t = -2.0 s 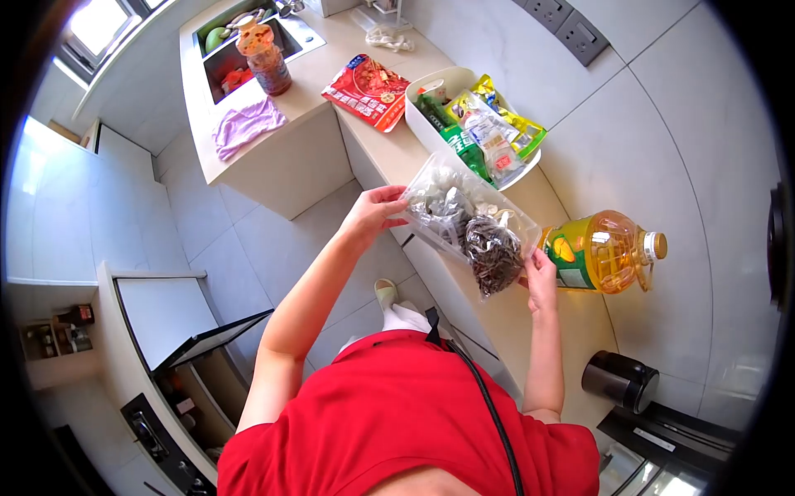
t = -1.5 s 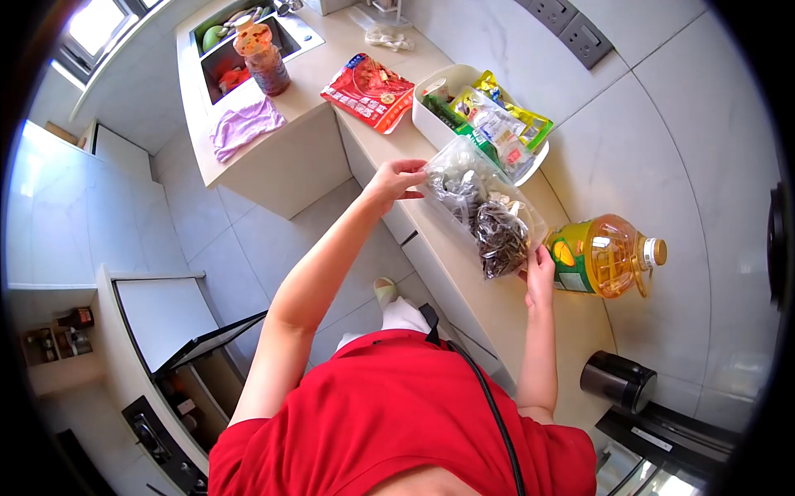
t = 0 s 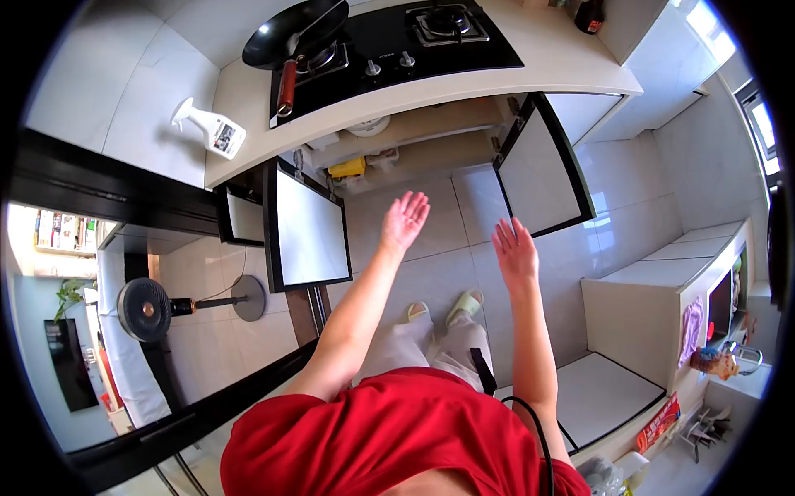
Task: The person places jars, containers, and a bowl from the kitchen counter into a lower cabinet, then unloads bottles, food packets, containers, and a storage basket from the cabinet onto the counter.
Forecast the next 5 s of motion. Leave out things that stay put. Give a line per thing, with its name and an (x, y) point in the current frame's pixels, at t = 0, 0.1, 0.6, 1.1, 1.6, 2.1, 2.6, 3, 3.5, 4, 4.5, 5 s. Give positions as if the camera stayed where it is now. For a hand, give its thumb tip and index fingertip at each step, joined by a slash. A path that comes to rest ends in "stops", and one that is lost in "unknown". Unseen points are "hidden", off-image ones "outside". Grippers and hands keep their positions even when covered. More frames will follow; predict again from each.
clear plastic bottle with white cap: hidden hidden hidden (384, 152) (384, 152) (384, 152) (410, 146) (445, 146) (454, 148) (453, 150) (458, 156) (447, 179)
clear lidded storage box: (383, 159) (383, 159) (383, 159) (386, 158) (402, 158) (404, 157) (398, 158) (404, 155) stops
left hand: (397, 199)/(411, 193) (378, 193)/(392, 186) (366, 162)/(373, 159) (370, 158)/(371, 159) (400, 173)/(401, 172) (369, 139)/(365, 139) (370, 132)/(362, 131) (386, 138)/(374, 130) (384, 143)/(373, 135) (383, 145)/(376, 137) (424, 141)/(425, 142) (416, 159)/(418, 160)
right hand: (526, 229)/(514, 218) (503, 203)/(492, 197) (426, 150)/(422, 150) (395, 149)/(396, 149) (419, 153)/(420, 154) (423, 160)/(429, 162) (411, 148)/(420, 139) (454, 150)/(456, 146) (467, 155)/(471, 155) (472, 155)/(472, 155) (483, 155)/(480, 154) (487, 175)/(482, 175)

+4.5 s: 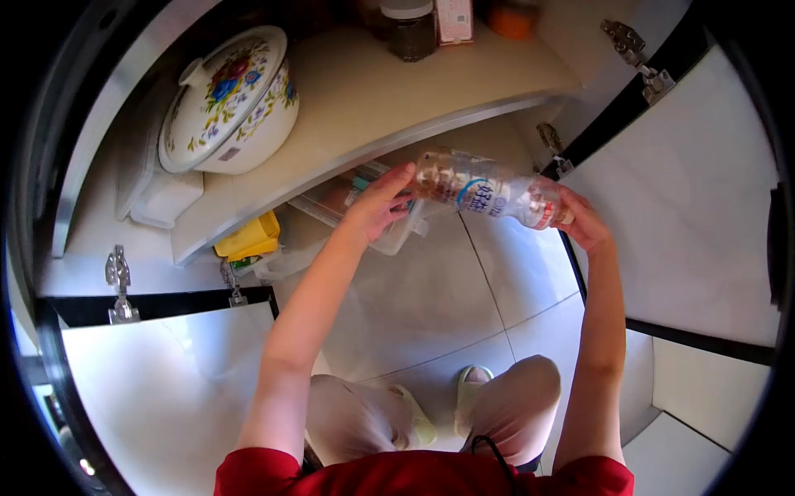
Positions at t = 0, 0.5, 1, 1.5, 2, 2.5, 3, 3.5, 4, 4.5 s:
clear plastic bottle with white cap: (491, 192) (476, 266) (582, 461) hidden hidden hidden hidden hidden hidden hidden
left hand: (405, 170)/(407, 169) (386, 240)/(393, 232) outside unknown
right hand: (561, 189)/(546, 183) (597, 262)/(573, 253) unknown

